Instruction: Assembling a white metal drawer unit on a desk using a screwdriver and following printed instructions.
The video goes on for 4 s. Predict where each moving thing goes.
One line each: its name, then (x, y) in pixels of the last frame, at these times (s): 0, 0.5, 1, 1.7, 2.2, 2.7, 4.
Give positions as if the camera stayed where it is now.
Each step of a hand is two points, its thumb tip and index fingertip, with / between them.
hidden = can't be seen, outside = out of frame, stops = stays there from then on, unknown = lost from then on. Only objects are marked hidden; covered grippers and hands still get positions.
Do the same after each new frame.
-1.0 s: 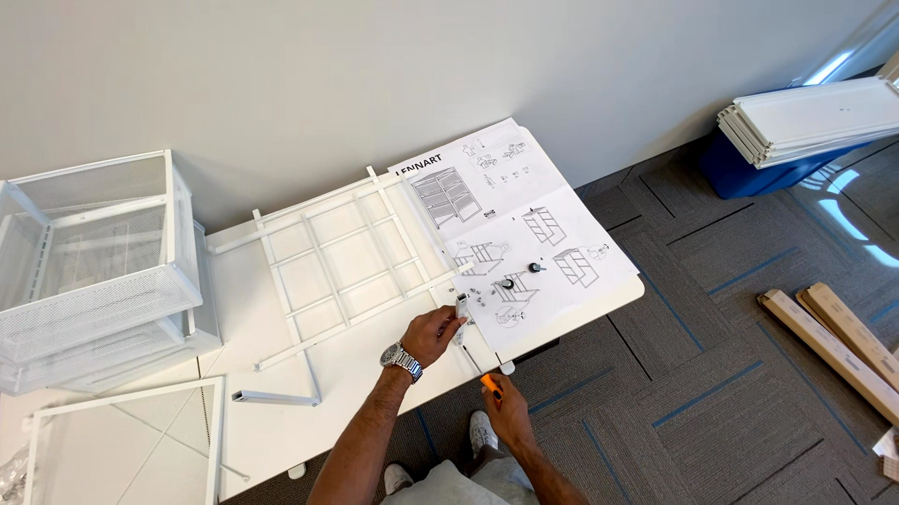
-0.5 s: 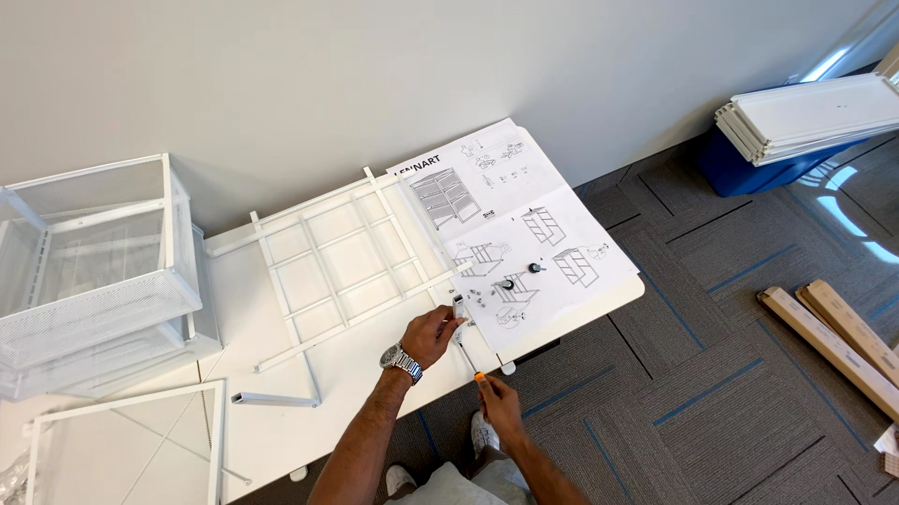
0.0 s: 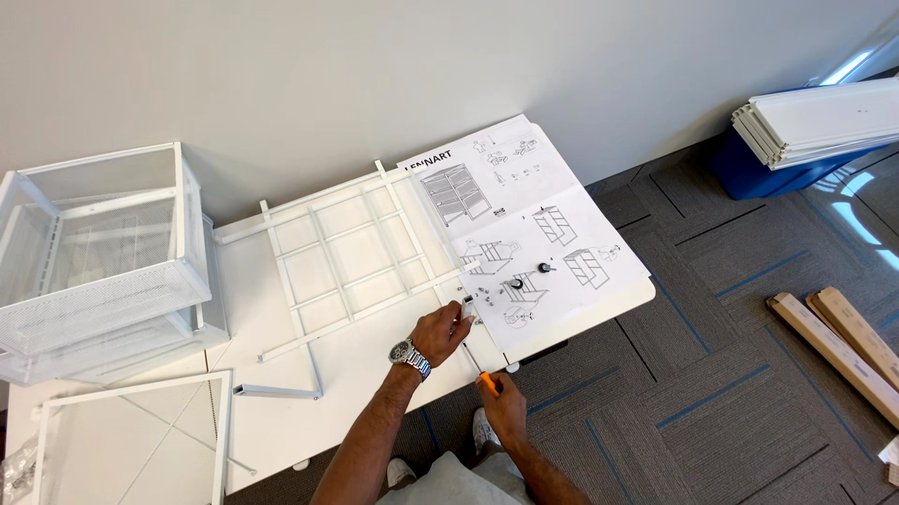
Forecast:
orange-handled screwdriver: (483, 376) (479, 372) (481, 381) (485, 381) (538, 312) (538, 289) (543, 323)
white metal frame with rails and posts: (351, 262) (350, 262) (351, 262) (354, 259) (356, 254) (355, 250) (343, 286)
left hand: (470, 321)/(459, 319) (469, 319)/(459, 320) (469, 319)/(458, 320) (469, 321)/(459, 320) (466, 322)/(457, 319) (452, 339)/(453, 323) (262, 397)/(263, 387)
right hand: (478, 379)/(484, 381) (480, 373)/(484, 374) (484, 371)/(472, 384) (491, 386)/(491, 398) (541, 319)/(544, 309) (541, 296)/(545, 282) (467, 331)/(467, 318)

